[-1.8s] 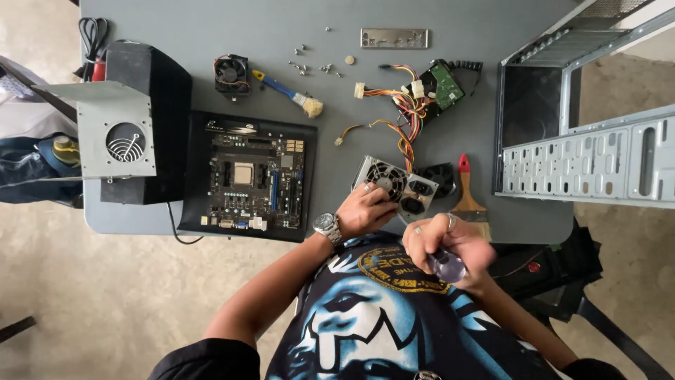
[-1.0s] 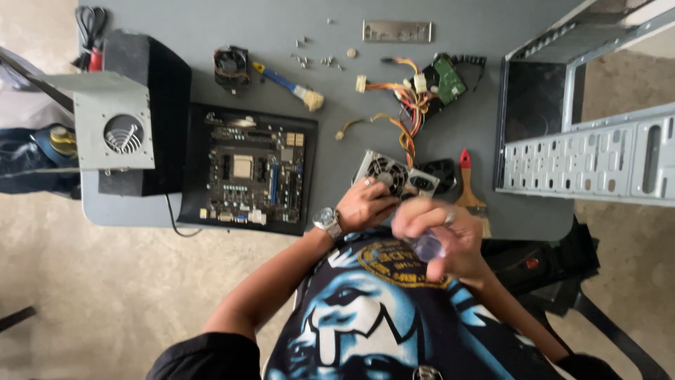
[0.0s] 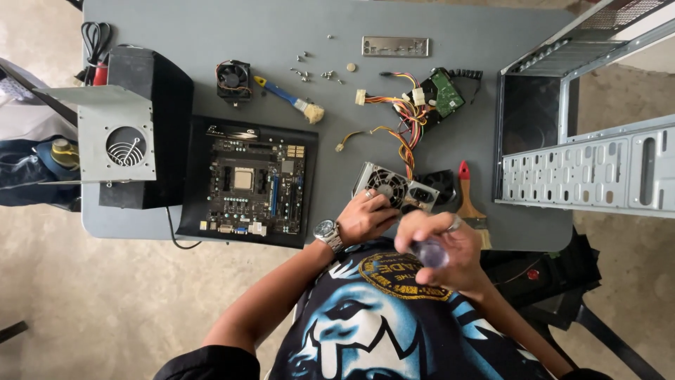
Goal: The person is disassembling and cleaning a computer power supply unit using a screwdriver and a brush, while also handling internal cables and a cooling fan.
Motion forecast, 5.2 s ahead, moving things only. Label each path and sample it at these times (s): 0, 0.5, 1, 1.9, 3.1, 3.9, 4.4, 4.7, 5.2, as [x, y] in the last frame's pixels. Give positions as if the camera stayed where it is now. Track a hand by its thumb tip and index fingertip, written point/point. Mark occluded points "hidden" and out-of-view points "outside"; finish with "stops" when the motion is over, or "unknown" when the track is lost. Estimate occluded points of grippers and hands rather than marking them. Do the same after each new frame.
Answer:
screwdriver with clear purple handle: [428, 251] [477, 224] [459, 176] [460, 159] [387, 146] [415, 158] [415, 157] [399, 136] [394, 142]
left hand: [399, 216]/[396, 213] [399, 211]/[393, 207] [344, 168]/[348, 167] [337, 157]/[342, 172] [383, 180]/[358, 187] stops
right hand: [416, 285]/[418, 243] [482, 220]/[494, 215] [506, 163]/[475, 165] [506, 130]/[481, 145] [390, 161]/[389, 131] [419, 140]/[402, 167] [432, 151]/[409, 158] [413, 116]/[392, 103] [394, 140]/[399, 119]

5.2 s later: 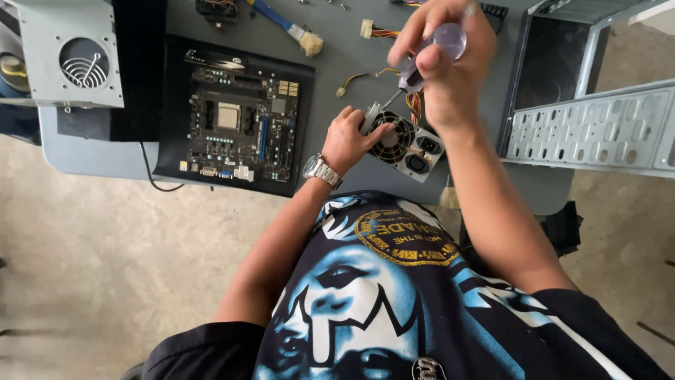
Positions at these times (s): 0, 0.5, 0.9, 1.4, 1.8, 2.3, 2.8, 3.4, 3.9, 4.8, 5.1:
screwdriver with clear purple handle: [422, 63] [424, 69] [451, 80] [447, 75] [460, 65] [471, 129] [447, 123] [448, 114] [411, 145] [364, 143] [379, 156]
metal power supply unit with colored cables: [402, 142] [406, 143] [407, 144] [409, 144] [411, 145] [402, 141] [391, 140] [390, 142] [376, 142] [356, 143] [360, 135]
left hand: [390, 127]/[356, 134] [389, 127]/[356, 128] [386, 116]/[386, 104] [384, 111]/[388, 105] [385, 111]/[388, 107] [353, 101]/[344, 108] [342, 143]/[345, 148] [368, 152]/[360, 138] [371, 157]/[358, 138] [373, 152]/[343, 154] [373, 153]/[359, 125]
right hand: [427, 57]/[429, 36] [447, 48]/[422, 39] [554, 65]/[470, 47] [478, 63]/[471, 47] [470, 83]/[498, 8] [485, 103]/[495, 106] [455, 97]/[464, 103] [465, 81]/[470, 91] [470, 161]/[404, 144] [394, 155]/[356, 134] [446, 165]/[387, 136]

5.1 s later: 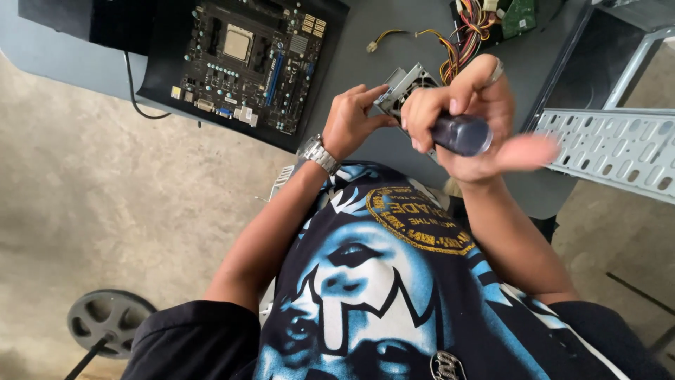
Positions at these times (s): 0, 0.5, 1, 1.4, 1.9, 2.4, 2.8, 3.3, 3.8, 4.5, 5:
screwdriver with clear purple handle: [451, 132] [404, 202] [436, 210] [468, 115] [462, 95] [480, 144] [468, 168] [488, 152] [498, 150] [489, 105] [593, 115]
metal power supply unit with colored cables: [411, 100] [429, 105] [436, 112] [426, 108] [424, 115] [418, 98] [424, 102] [422, 102] [421, 101] [422, 111] [430, 114]
left hand: [397, 123]/[389, 87] [396, 117]/[396, 115] [396, 116]/[392, 116] [399, 115]/[396, 104] [397, 115]/[394, 100] [397, 114]/[394, 100] [400, 116]/[395, 104] [398, 115]/[396, 101] [395, 113]/[395, 101] [396, 112]/[392, 107] [346, 85]/[346, 87]
right hand: [545, 161]/[463, 109] [433, 146]/[382, 163] [464, 236]/[418, 238] [475, 137]/[471, 101] [513, 110]/[498, 57] [501, 167]/[459, 133] [508, 185]/[466, 186] [475, 185]/[468, 182] [564, 87]/[472, 175] [525, 164]/[517, 82] outside/[651, 87]

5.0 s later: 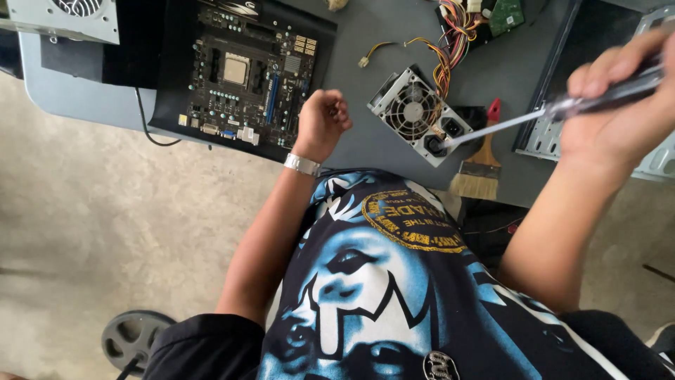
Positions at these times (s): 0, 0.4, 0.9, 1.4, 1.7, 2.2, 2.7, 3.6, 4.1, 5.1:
screwdriver with clear purple handle: [575, 106] [517, 131] [467, 150] [439, 175] [426, 181] [474, 184] [548, 126] [527, 89] [520, 96] [520, 96]
metal power supply unit with colored cables: [419, 115] [419, 115] [420, 121] [402, 134] [399, 126] [395, 131] stops
black cooling fan with round label: hidden [426, 66] [426, 66] [426, 66] [426, 66] [426, 66] [415, 65] [396, 112] [385, 134] [382, 139]
wooden paintbrush with red tip: [483, 156] [483, 156] [483, 156] [483, 156] [483, 156] [483, 156] [483, 156] [483, 156] [507, 154] [466, 117]
left hand: [337, 97]/[337, 100] [335, 137]/[334, 136] [335, 76]/[339, 79] [344, 79]/[351, 72] [389, 126]/[374, 118] [370, 107]/[364, 107] [405, 74]/[384, 61] [375, 135]/[370, 88] [371, 134]/[359, 120] [370, 132]/[367, 128]
right hand: [673, 41]/[628, 72] [480, 133]/[488, 124] [440, 155]/[466, 131] [416, 181]/[443, 167] [409, 182]/[428, 172] [461, 181]/[459, 173] [529, 131]/[548, 124] [505, 109]/[529, 93] [469, 169]/[494, 152] [431, 133]/[439, 137]

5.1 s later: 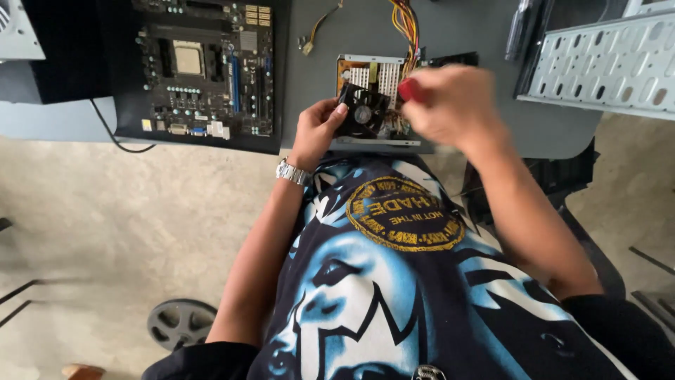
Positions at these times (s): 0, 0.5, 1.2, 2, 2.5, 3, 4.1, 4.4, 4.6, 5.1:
metal power supply unit with colored cables: [378, 98] [378, 98] [379, 98] [375, 99] [374, 103] [363, 98] [363, 98] [365, 96] [367, 93] [371, 96]
black cooling fan with round label: [362, 112] [448, 88] [468, 72] stops
wooden paintbrush with red tip: [424, 97] [466, 124] [512, 121] [358, 109] [413, 106] [348, 131] [328, 126] [333, 119] [315, 126] [383, 104]
left hand: [345, 108]/[343, 102] [453, 110]/[451, 102] [365, 125]/[342, 66] [341, 104]/[348, 65] [334, 105]/[335, 88] [313, 114]/[330, 134] [354, 140]/[357, 155] [345, 139]/[351, 157] [347, 138]/[352, 157] [343, 134]/[357, 152]
right hand: [410, 101]/[420, 104] [433, 110]/[443, 132] [501, 104]/[485, 96] [362, 98]/[371, 106] [433, 90]/[428, 97] [370, 133]/[374, 122] [360, 119]/[368, 128] [363, 111]/[373, 121] [335, 120]/[346, 140] [407, 98]/[408, 105]

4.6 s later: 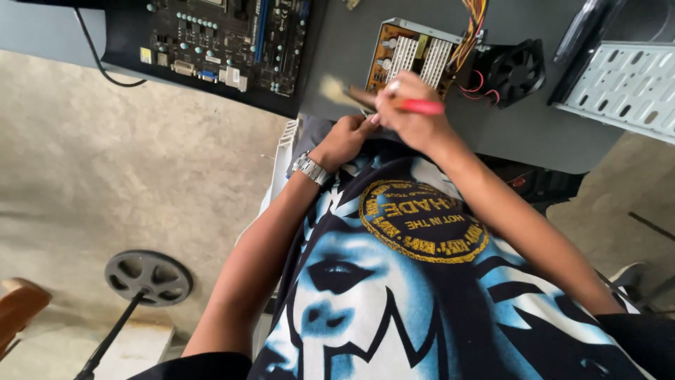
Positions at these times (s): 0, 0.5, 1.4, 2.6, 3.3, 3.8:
wooden paintbrush with red tip: [380, 100] [473, 92] [498, 110] [492, 116] [485, 111] [483, 88]
left hand: [379, 116]/[377, 137] [380, 111]/[387, 133] [393, 110]/[394, 121] stops
right hand: [378, 94]/[385, 119] [471, 85]/[467, 93] [501, 104]/[505, 118] [483, 109]/[497, 137] [483, 94]/[486, 120] [480, 70]/[487, 91]

